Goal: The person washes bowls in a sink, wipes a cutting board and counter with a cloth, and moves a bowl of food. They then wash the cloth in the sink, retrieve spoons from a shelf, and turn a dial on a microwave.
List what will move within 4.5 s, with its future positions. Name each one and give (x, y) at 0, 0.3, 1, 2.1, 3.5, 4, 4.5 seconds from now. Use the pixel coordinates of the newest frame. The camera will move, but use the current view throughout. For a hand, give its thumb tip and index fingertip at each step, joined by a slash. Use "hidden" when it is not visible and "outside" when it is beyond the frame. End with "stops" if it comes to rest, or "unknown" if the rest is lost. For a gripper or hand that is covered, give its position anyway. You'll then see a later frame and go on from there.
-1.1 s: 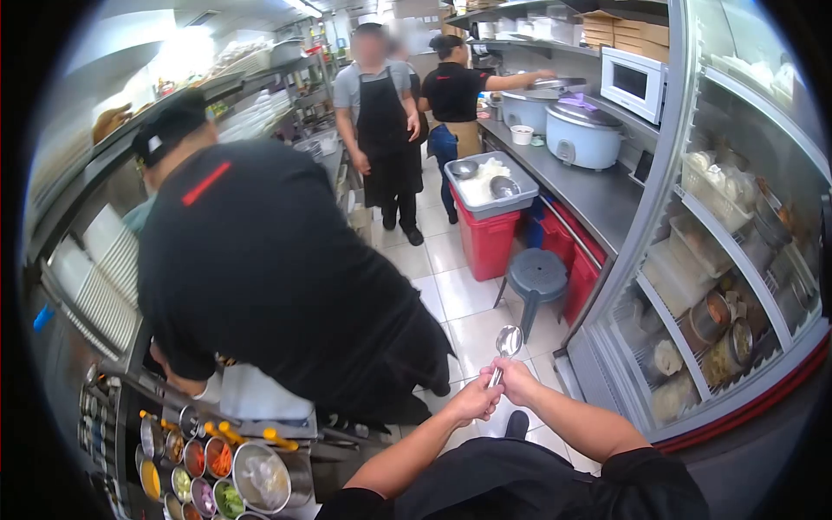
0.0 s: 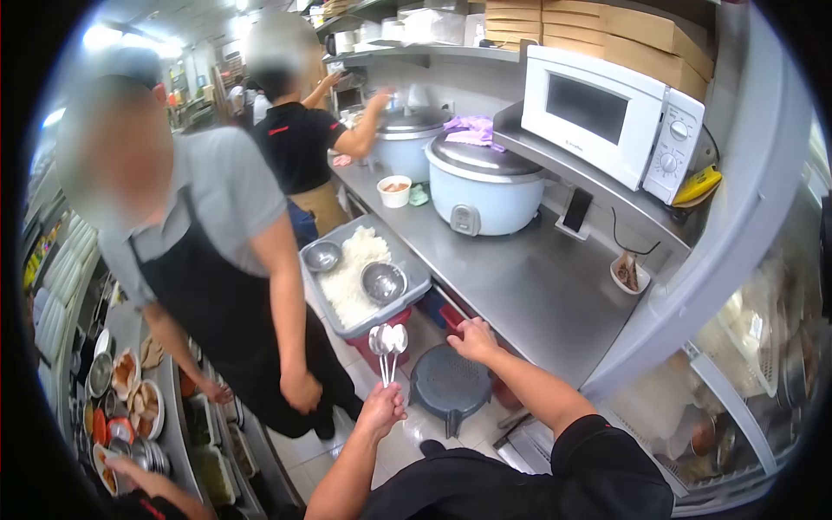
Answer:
bunch of metal spoons: (387, 351) (360, 304) (287, 319) (317, 351) (319, 378) (278, 402) (250, 383)
left hand: (396, 383)/(397, 387) (378, 322)/(379, 325) (302, 326)/(306, 330) (297, 358)/(296, 362) (313, 411)/(311, 408) (278, 416)/(282, 423) (247, 398)/(251, 404)
right hand: (449, 342)/(459, 329) (453, 302)/(462, 275) (496, 182)/(514, 161) (423, 231)/(425, 214) (544, 171)/(552, 158) (315, 284)/(317, 274) (296, 302)/(303, 297)

